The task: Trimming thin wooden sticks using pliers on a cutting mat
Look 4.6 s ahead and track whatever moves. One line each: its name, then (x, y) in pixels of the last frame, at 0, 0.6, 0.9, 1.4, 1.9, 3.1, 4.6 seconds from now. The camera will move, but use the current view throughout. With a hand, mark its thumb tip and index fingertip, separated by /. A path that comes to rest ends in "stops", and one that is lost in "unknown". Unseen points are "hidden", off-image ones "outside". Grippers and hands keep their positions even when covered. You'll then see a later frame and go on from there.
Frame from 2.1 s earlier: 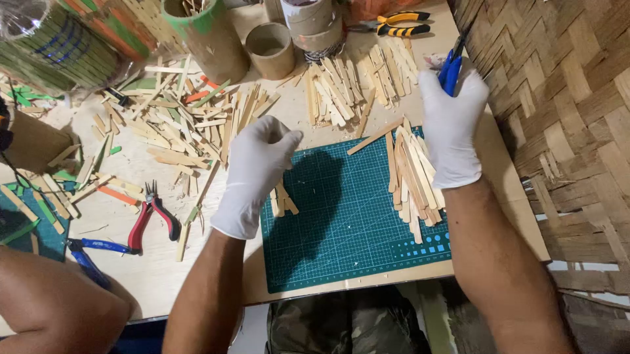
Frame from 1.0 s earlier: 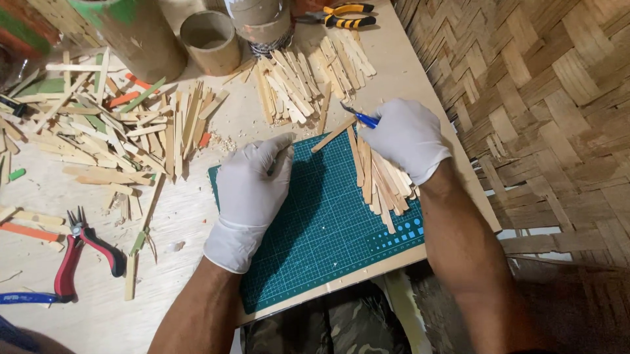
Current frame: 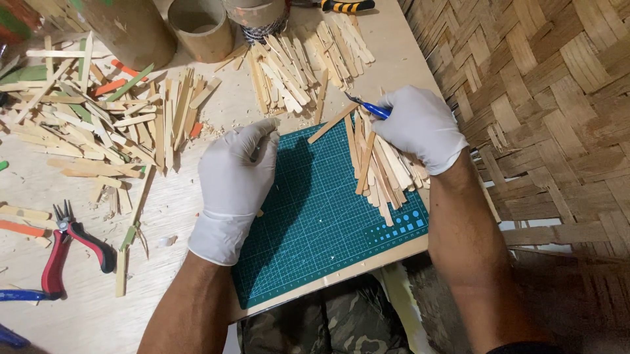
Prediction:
blue-handled cutting pliers: (372, 108) (348, 89) (337, 87) (330, 108) (322, 111) (337, 112) (327, 115)
pointed flat wooden stick: (365, 162) (321, 142) (298, 143) (290, 140) (274, 128) hidden (272, 136)
pointed flat wooden stick: hidden hidden hidden hidden hidden (301, 141) (306, 153)
left hand: (271, 138)/(272, 130) (332, 153)/(325, 133) (304, 144)/(302, 149) (301, 135)/(297, 135) (280, 128)/(286, 135) (241, 117)/(236, 109) (290, 142)/(283, 136)
right hand: (373, 128)/(376, 121) (312, 105)/(322, 90) (320, 94)/(316, 96) (302, 111)/(301, 117) (291, 117)/(304, 133) (303, 118)/(312, 112) (299, 125)/(311, 127)

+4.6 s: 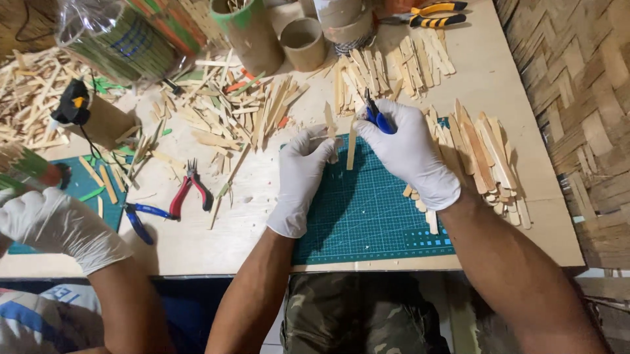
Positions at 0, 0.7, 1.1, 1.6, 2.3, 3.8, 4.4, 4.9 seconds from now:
blue-handled cutting pliers: (375, 115) (368, 127) (366, 128) (366, 127) (366, 126) (379, 121) (354, 145) (353, 146)
pointed flat wooden stick: (331, 130) (344, 140) (342, 144) (342, 140) (343, 138) (355, 171) (324, 136) (325, 136)
pointed flat wooden stick: (351, 146) (345, 143) (343, 146) (343, 141) (344, 139) (355, 171) (324, 136) (325, 136)
left hand: (343, 136)/(339, 131) (347, 149)/(349, 145) (343, 149)/(346, 148) (348, 153)/(347, 143) (349, 151)/(351, 144) (357, 176)/(369, 179) (329, 137)/(331, 138) (328, 139)/(329, 138)
right hand: (350, 121)/(359, 124) (343, 128)/(351, 130) (341, 127)/(348, 130) (343, 127)/(350, 127) (340, 133)/(345, 127) (341, 148)/(350, 145) (343, 152)/(341, 141) (345, 152)/(343, 141)

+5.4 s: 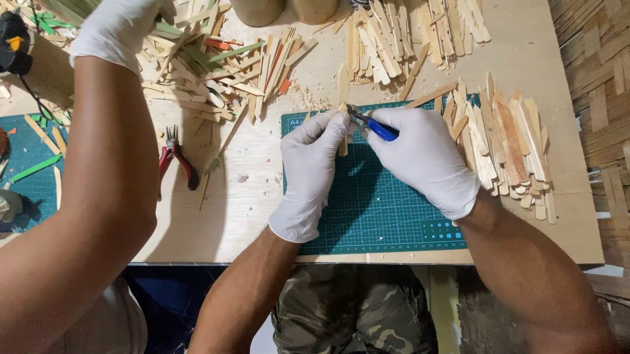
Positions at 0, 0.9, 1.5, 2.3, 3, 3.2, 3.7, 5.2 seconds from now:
blue-handled cutting pliers: (374, 125) (373, 125) (372, 125) (373, 126) (367, 115) (368, 113) (386, 108) (375, 126)
pointed flat wooden stick: (343, 109) (343, 110) (342, 109) (343, 110) (325, 103) (327, 102) (336, 108) (340, 111)
pointed flat wooden stick: (343, 109) (343, 110) (342, 109) (343, 110) (325, 103) (327, 102) (336, 108) (340, 111)
left hand: (348, 114)/(349, 116) (347, 113)/(348, 112) (348, 116)/(348, 114) (345, 115)/(348, 115) (332, 104)/(335, 105) (329, 103)/(333, 108) (331, 103)/(350, 103) (342, 113)/(340, 120)
right hand: (368, 130)/(366, 120) (364, 127)/(364, 124) (366, 125)/(375, 140) (369, 125)/(379, 145) (337, 135)/(346, 132) (334, 134)/(345, 128) (330, 142)/(348, 126) (368, 131)/(367, 111)

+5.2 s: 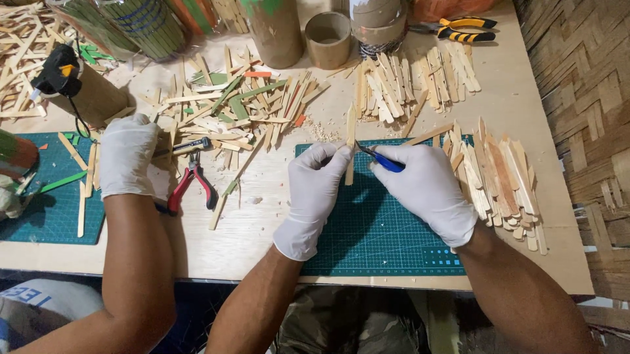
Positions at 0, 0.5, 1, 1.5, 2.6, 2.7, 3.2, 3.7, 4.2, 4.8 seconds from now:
pointed flat wooden stick: (350, 145) (352, 144) (351, 146) (351, 148) (348, 144) (348, 144) (347, 145) (347, 145) (348, 143) (339, 136)
pointed flat wooden stick: (350, 145) (352, 144) (351, 146) (351, 148) (348, 144) (348, 144) (347, 145) (347, 145) (348, 143) (339, 136)
left hand: (352, 147)/(351, 153) (355, 146)/(351, 158) (352, 148)/(349, 156) (353, 150)/(351, 154) (350, 148)/(348, 145) (349, 147)/(348, 144) (348, 147)/(347, 147) (349, 147)/(347, 146) (350, 146)/(346, 144) (340, 137)/(338, 135)
right hand: (374, 163)/(374, 146) (371, 162)/(372, 146) (369, 162)/(370, 150) (369, 162)/(371, 156) (367, 158)/(376, 167) (367, 157)/(375, 165) (365, 159)/(377, 171) (366, 160)/(378, 169) (367, 157)/(376, 162) (347, 160)/(353, 158)

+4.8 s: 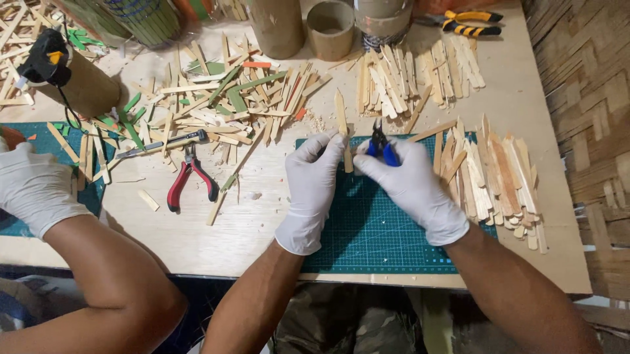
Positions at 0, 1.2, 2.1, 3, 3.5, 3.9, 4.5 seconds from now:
blue-handled cutting pliers: (380, 147) (389, 152) (387, 156) stops
pointed flat wooden stick: (344, 131) (342, 123) (344, 112) (362, 122) (362, 123) stops
pointed flat wooden stick: (344, 131) (342, 123) (344, 112) (362, 122) (362, 123) stops
left hand: (345, 133)/(342, 130) (343, 142)/(361, 126) (358, 140)/(353, 133) (365, 147)/(362, 139) (363, 147)/(362, 138) stops
right hand: (352, 157)/(357, 154) (358, 161)/(358, 161) (370, 154)/(371, 141) (376, 158)/(375, 142) (377, 158)/(375, 148) (377, 157)/(381, 163) (379, 154)/(393, 165)

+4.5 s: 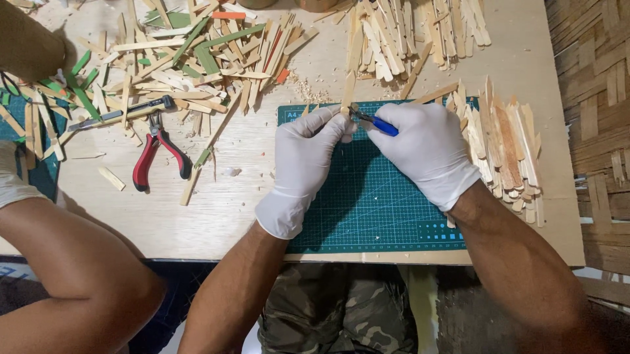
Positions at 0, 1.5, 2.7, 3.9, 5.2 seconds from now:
blue-handled cutting pliers: (378, 123) (375, 110) (386, 110) (388, 122) (384, 129)
pointed flat wooden stick: (348, 88) (323, 71) (322, 102) (331, 117) (352, 76)
pointed flat wooden stick: (348, 88) (323, 71) (322, 102) (331, 117) (352, 76)
left hand: (350, 116)/(350, 106) (346, 106)/(341, 99) (342, 103)/(334, 112) (368, 139)/(376, 121) (350, 115)/(347, 115)
right hand: (372, 123)/(388, 136) (336, 125)/(349, 124) (354, 132)/(362, 135) (356, 147)/(340, 126) (369, 134)/(365, 119)

